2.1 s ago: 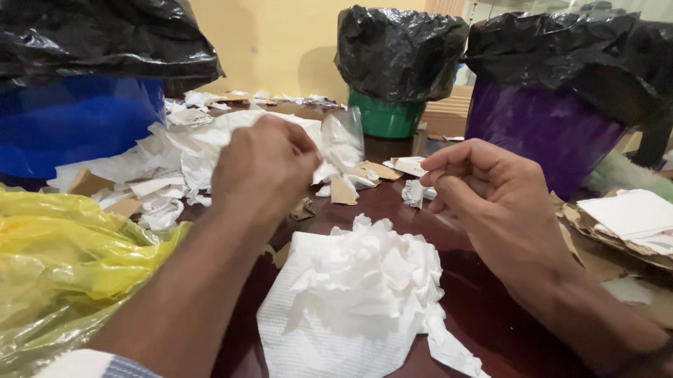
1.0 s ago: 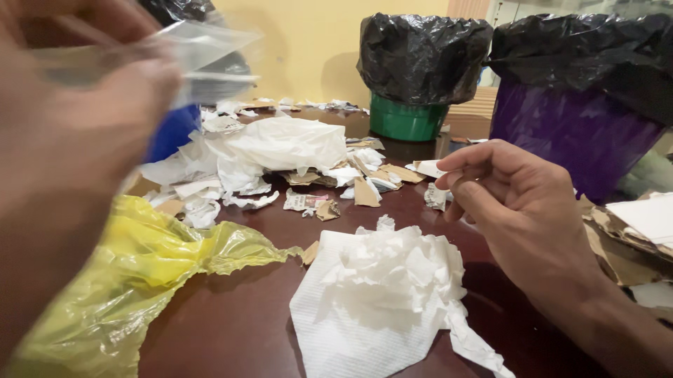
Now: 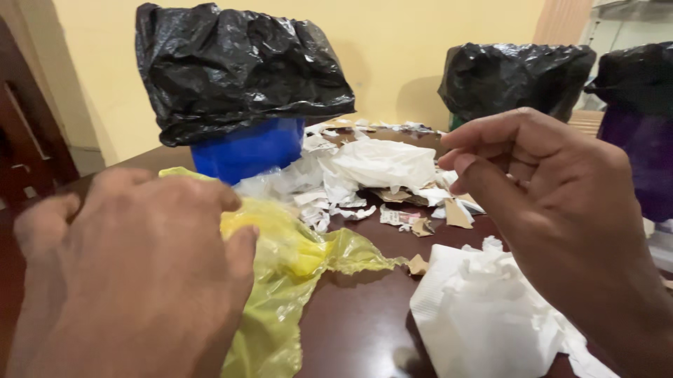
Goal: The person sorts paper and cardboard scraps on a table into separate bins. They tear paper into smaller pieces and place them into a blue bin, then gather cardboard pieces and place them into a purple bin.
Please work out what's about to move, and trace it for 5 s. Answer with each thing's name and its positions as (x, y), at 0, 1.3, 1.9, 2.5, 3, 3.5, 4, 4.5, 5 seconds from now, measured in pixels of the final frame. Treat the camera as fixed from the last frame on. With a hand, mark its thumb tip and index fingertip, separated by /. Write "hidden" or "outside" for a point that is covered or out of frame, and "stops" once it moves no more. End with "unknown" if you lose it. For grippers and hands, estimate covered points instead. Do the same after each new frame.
clear plastic zip bag: (268, 226) (249, 256) stops
crumpled newspaper scrap: (400, 218) (400, 218) (400, 218) (400, 218) (408, 200) (416, 183) (506, 165) (528, 183) (550, 145)
left hand: (246, 231)/(224, 211) (424, 190)/(417, 180) (412, 209)/(412, 203) (403, 190)/(405, 188) (399, 215)/(406, 214) (414, 186)/(407, 178) (495, 167)/(474, 157) (512, 167)/(519, 182) (520, 158)/(505, 166)
right hand: (463, 166)/(453, 149) (519, 194)/(517, 189) (508, 203)/(508, 197) (510, 204)/(508, 199) (513, 202)/(511, 200) (525, 191)/(520, 190) (531, 179)/(535, 149) (528, 181)/(524, 163) (548, 159)/(556, 154)

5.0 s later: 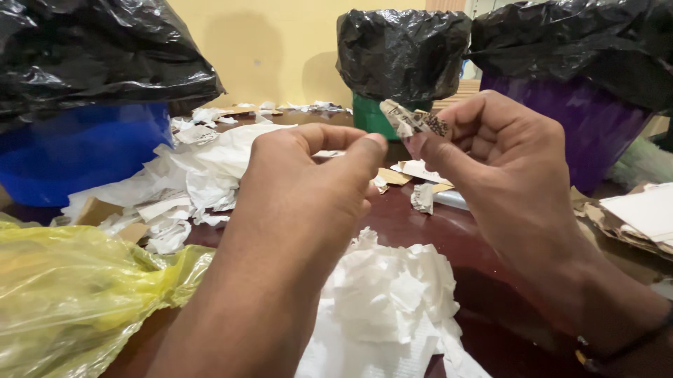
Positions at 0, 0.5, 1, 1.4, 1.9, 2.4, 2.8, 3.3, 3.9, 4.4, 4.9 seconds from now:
crumpled newspaper scrap: (412, 122) (379, 139) (424, 158) (507, 144) (617, 104) outside outside outside stops
left hand: (381, 141)/(374, 151) (362, 140)/(366, 148) (405, 152)/(400, 154) (479, 143)/(470, 147) (475, 154)/(476, 164) (557, 174)/(554, 197) (592, 182)/(578, 207) (557, 182)/(545, 205) (484, 169)/(487, 186) (310, 141)/(318, 138) (333, 188)/(321, 182)
right hand: (418, 138)/(426, 131) (402, 150)/(406, 137) (438, 153)/(404, 160) (542, 116)/(496, 151) (633, 116)/(628, 109) outside outside outside (662, 168)/(642, 155) (450, 181)/(433, 170) (427, 178)/(418, 171)

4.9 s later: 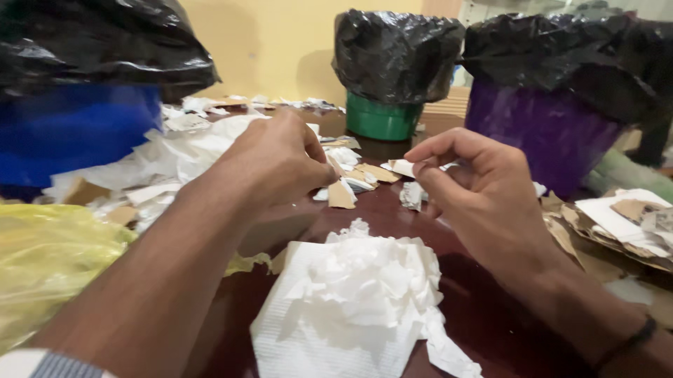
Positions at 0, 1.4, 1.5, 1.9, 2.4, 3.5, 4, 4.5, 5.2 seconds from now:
pointed brown cardboard scrap: (341, 194) (307, 107) (310, 99) (350, 82) (435, 190) (452, 141) (589, 122) (661, 168) (629, 190)
left hand: (327, 178)/(315, 172) (300, 122)/(305, 107) (302, 116)/(310, 90) (323, 74)/(349, 69) (434, 137)/(432, 151) (440, 155)/(435, 160) (464, 148)/(475, 163) (557, 166)/(547, 185) (535, 163)/(532, 181)
right hand: (421, 171)/(412, 164) (416, 182)/(406, 174) (417, 181)/(407, 172) (425, 162)/(412, 165) (442, 141)/(422, 140) (465, 147)/(458, 144) (625, 119)/(624, 112) outside outside

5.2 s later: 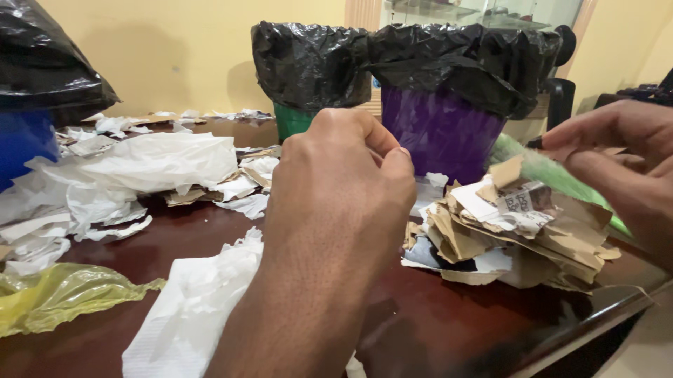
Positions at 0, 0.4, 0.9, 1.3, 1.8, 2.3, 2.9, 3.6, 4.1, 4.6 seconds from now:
rounded brown cardboard scrap: outside outside outside outside hidden hidden outside (179, 126) (280, 123) (487, 76)
left hand: (391, 156)/(395, 172) (291, 117)/(303, 117) (102, 151)/(124, 132) (100, 180)/(117, 156) outside outside outside (144, 128)/(146, 119) (259, 132)/(272, 130) (267, 111)/(288, 139)
right hand: (570, 151)/(552, 144) (488, 124)/(480, 118) (315, 191)/(323, 159) (281, 193)/(286, 164) (278, 187)/(274, 166) (275, 194)/(271, 176) (279, 193)/(278, 174) (285, 161)/(284, 142) (302, 132)/(302, 112) (488, 120)/(488, 109)

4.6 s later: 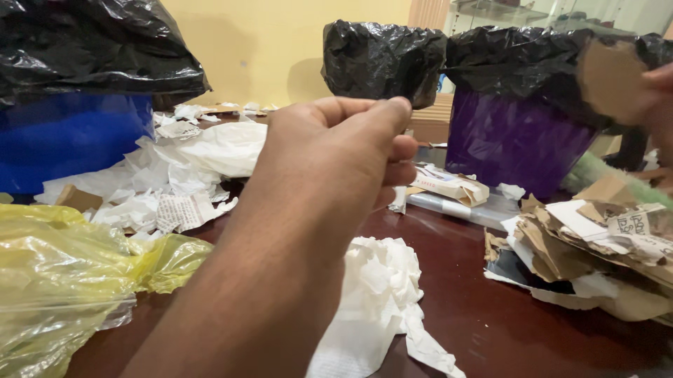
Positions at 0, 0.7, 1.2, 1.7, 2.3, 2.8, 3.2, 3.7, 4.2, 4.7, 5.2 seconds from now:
rounded brown cardboard scrap: (613, 80) (586, 188) (607, 188) stops
blue bin with black liner: (79, 92) (79, 92) (79, 92) (79, 92) (79, 92) (79, 92) (79, 92) outside outside outside outside
left hand: (396, 107)/(405, 136) (392, 141)/(402, 153) (364, 125)/(378, 140) (330, 120)/(336, 133) (340, 111)/(330, 118) (83, 49)/outside outside (43, 4)/outside outside (63, 39)/(45, 68) (29, 68)/(28, 96)
right hand: (609, 128)/(608, 117) (618, 197)/(618, 190) (595, 145)/(592, 145) (448, 160)/(442, 156) (393, 149)/(390, 134) (255, 173)/(267, 141) (233, 204)/(242, 140) (258, 190)/(263, 135) (270, 181)/(273, 139) (196, 134)/(215, 103) (256, 86)/(268, 93)

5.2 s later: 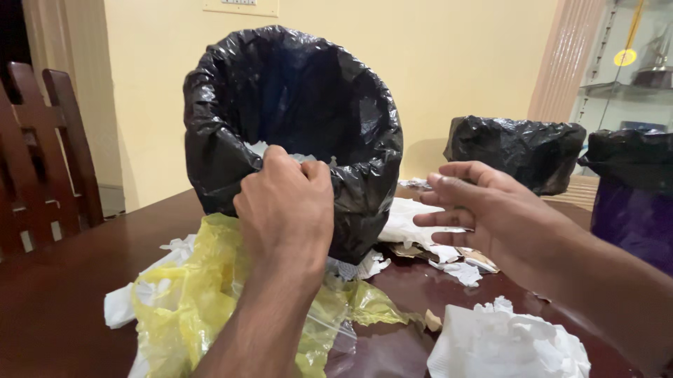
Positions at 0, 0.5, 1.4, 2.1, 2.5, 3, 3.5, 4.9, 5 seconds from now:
blue bin with black liner: (294, 142) (381, 115) (495, 150) (481, 176) (496, 190) (503, 187) (514, 194) (549, 190) (545, 188)
bunch of torn white tissue: (520, 341) (520, 341) (520, 341) (520, 341) (520, 341) (520, 341) (520, 341) (532, 349) (530, 347)
left hand: (307, 163)/(294, 176) (387, 143)/(374, 155) (420, 205)/(411, 213) (396, 208)/(374, 200) (416, 224)/(385, 214) (420, 211)/(398, 195) (426, 208)/(395, 187) (462, 202)/(440, 186) (448, 201)/(434, 183)
right hand: (436, 177)/(431, 177) (517, 132)/(484, 155) (579, 205)/(569, 195) (549, 235)/(542, 225) (573, 242)/(572, 233) (601, 247)/(587, 221) (612, 252)/(665, 211) (549, 331)/(542, 326) (556, 325)/(546, 326)

